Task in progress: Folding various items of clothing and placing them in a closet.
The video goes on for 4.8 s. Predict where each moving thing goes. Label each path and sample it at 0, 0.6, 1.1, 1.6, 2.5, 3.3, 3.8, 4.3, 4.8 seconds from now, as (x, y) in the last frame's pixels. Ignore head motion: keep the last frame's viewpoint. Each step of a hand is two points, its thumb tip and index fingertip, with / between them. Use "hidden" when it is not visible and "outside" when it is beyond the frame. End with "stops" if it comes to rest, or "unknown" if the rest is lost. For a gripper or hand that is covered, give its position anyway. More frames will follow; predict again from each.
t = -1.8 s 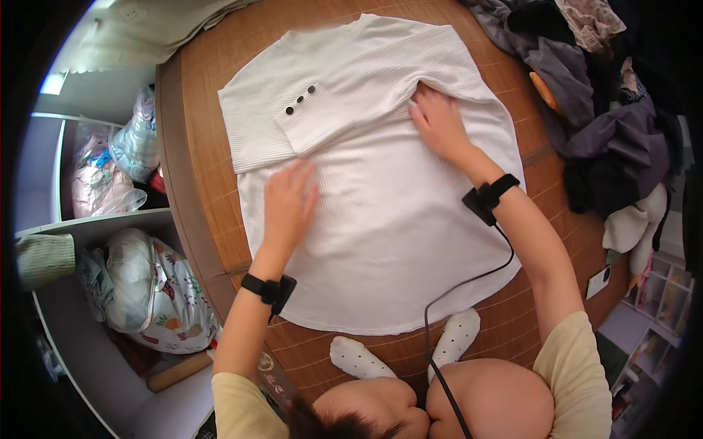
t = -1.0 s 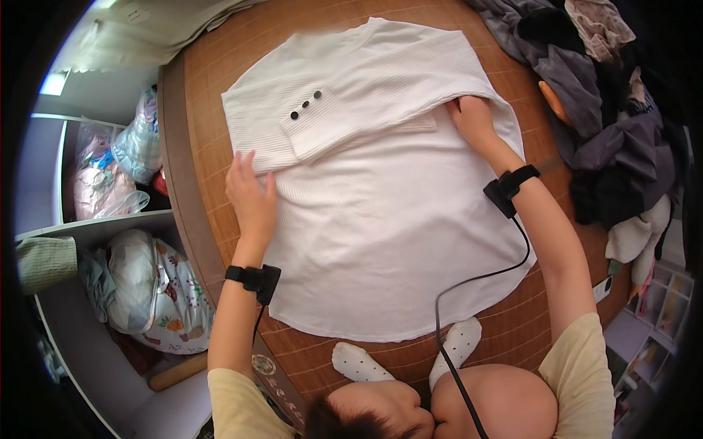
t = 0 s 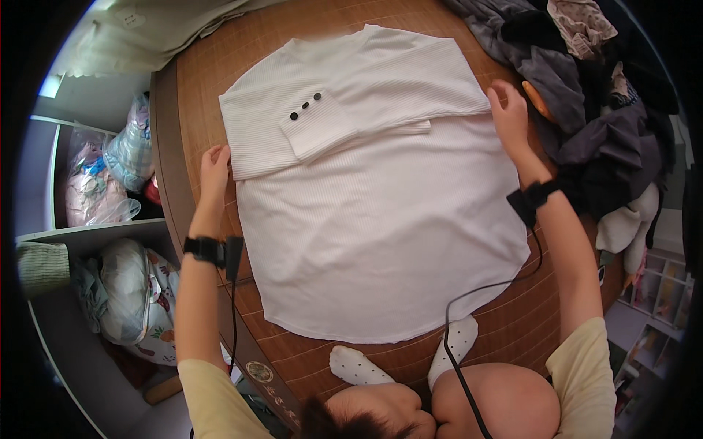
white ribbed long-sleeve shirt: (371, 184) (364, 182) (359, 180) (380, 212) (386, 226) (384, 229) (387, 228) (384, 229) (382, 232)
left hand: (226, 147)/(222, 144) (224, 115)/(231, 116) (211, 100)/(220, 97) (226, 247)/(225, 236) (245, 196)/(242, 203) (361, 212)/(356, 164) (369, 238)/(371, 193) (337, 336)/(358, 311) (336, 338)/(352, 324)
right hand: (482, 99)/(490, 89) (433, 65)/(443, 47) (443, 46)/(447, 45) (523, 170)/(524, 163) (508, 166)/(511, 172) (391, 194)/(384, 156) (414, 208)/(413, 162) (473, 305)/(451, 290) (480, 307)/(459, 302)

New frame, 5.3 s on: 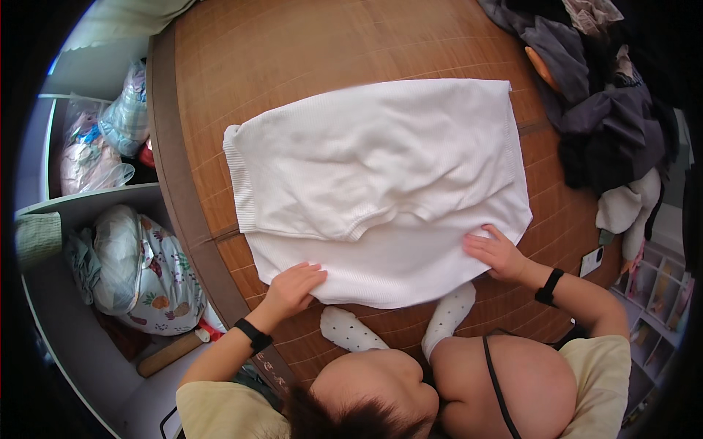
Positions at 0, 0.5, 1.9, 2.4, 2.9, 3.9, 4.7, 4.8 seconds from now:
white ribbed long-sleeve shirt: (379, 189) (385, 235) (385, 202) (387, 192) (384, 165) (413, 149) (464, 165) (467, 157)
left hand: (312, 289)/(326, 278) (304, 324)/(311, 315) (254, 216)/(243, 203) (378, 202)/(380, 165) (323, 172)/(300, 136) (312, 143)/(314, 123) (433, 125)/(436, 88) (415, 107)/(400, 70)
right hand: (485, 260)/(466, 252) (491, 297)/(467, 290) (513, 201)/(518, 183) (380, 187)/(376, 148) (368, 166)/(371, 118) (374, 190)/(352, 150) (516, 161)/(512, 149) (522, 150)/(513, 138)

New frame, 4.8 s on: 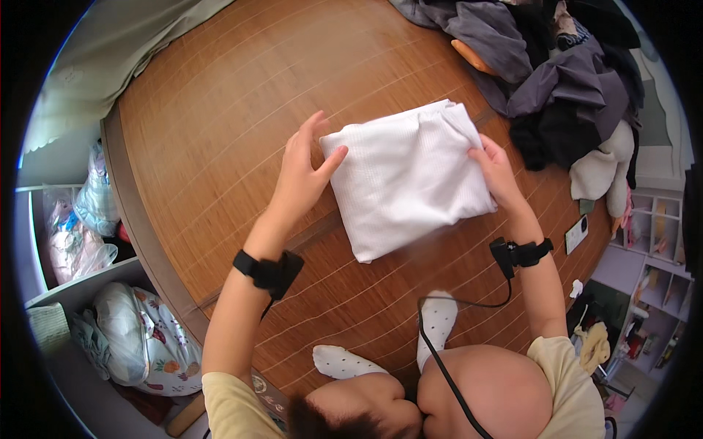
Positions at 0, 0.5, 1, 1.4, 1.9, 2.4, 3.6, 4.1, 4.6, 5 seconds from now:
white ribbed long-sleeve shirt: (409, 179) (410, 179) (407, 178) (405, 178) (404, 178) (403, 177) (318, 218) (317, 218) (305, 188) (293, 184)
left hand: (341, 147)/(318, 113) (353, 158)/(343, 128) (396, 221)/(396, 175) (397, 221)/(396, 174) (399, 232)/(396, 182) (393, 240)/(391, 189) (274, 284)/(305, 270) (286, 255)/(292, 243) (261, 215)/(264, 212) (244, 218)/(251, 210)
right hand: (470, 151)/(458, 141) (468, 138)/(471, 129) (465, 99)/(459, 105) (447, 96)/(448, 102) (499, 102)/(495, 97) (428, 204)/(438, 168) (400, 257)/(363, 252) (376, 234)/(359, 230) (371, 177)/(366, 182) (348, 143)/(357, 153)

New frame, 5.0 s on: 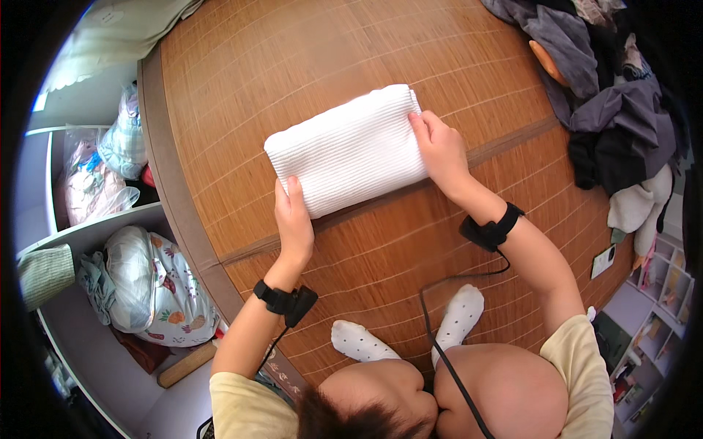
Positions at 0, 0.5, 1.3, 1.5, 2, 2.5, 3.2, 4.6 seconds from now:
white ribbed long-sleeve shirt: (349, 150) (352, 149) (340, 189) (328, 189) (185, 271) hidden hidden hidden
left hand: (291, 177)/(297, 170) (320, 149)/(311, 111) (334, 225)/(348, 211) (319, 208)/(322, 190) (142, 329)/(206, 258) unknown
right hand: (414, 118)/(419, 131) (355, 156)/(336, 115) (353, 163)/(376, 163) (351, 159)/(366, 172) (158, 106)/(183, 212) unknown

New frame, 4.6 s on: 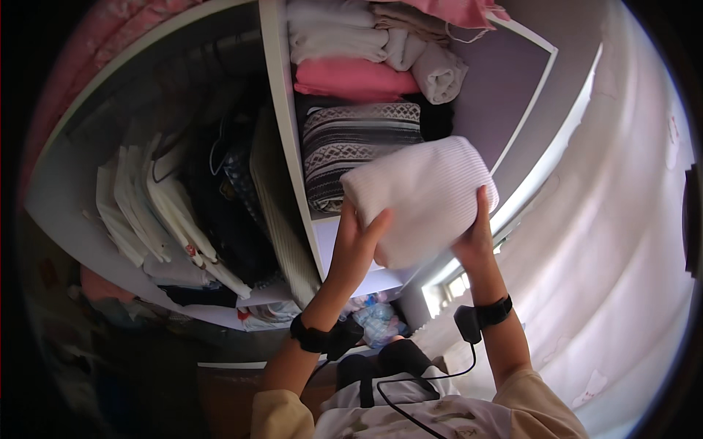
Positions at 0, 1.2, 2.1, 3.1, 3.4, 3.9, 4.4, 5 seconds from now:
white ribbed long-sleeve shirt: (421, 201) (420, 163) (412, 136) (425, 84) (416, 85) (396, 86) (348, 123) (349, 121)
left hand: (389, 211)/(373, 181) (382, 157)/(375, 154) (357, 126)/(356, 128) (385, 78)/(384, 63) (387, 85)/(385, 72) (391, 106)/(386, 94) (323, 130)/(337, 136) (309, 134)/(318, 133)
right hand: (480, 186)/(449, 180) (451, 160)/(431, 160) (441, 139)/(424, 135) (435, 27)/(422, 26) (434, 25)/(424, 25) (413, 56)/(404, 53) (369, 126)/(364, 120) (391, 119)/(398, 118)

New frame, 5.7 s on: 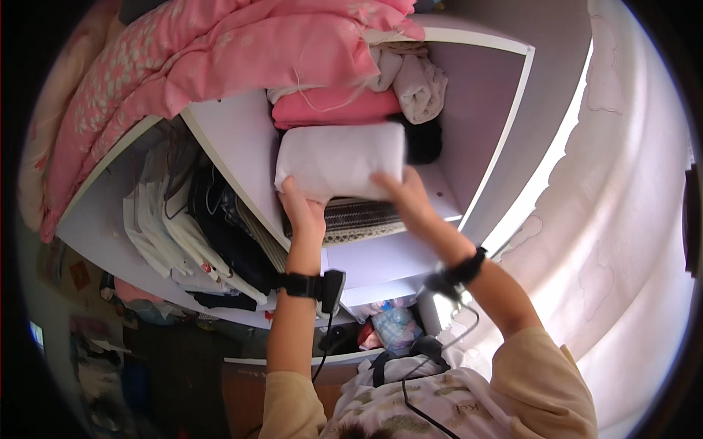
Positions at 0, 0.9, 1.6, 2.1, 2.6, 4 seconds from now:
white ribbed long-sleeve shirt: (341, 161) (429, 171) (423, 180) (423, 173) (425, 179) (416, 185)
left hand: (291, 173)/(296, 163) (402, 128)/(392, 127) (405, 149)/(387, 127) (406, 152)/(389, 128) (407, 151)/(388, 127) (406, 153)/(391, 135)
right hand: (376, 175)/(381, 170) (429, 198)/(427, 207) (446, 229)/(455, 213) (409, 207)/(417, 170) (404, 168)/(414, 146) (392, 166)/(406, 143)

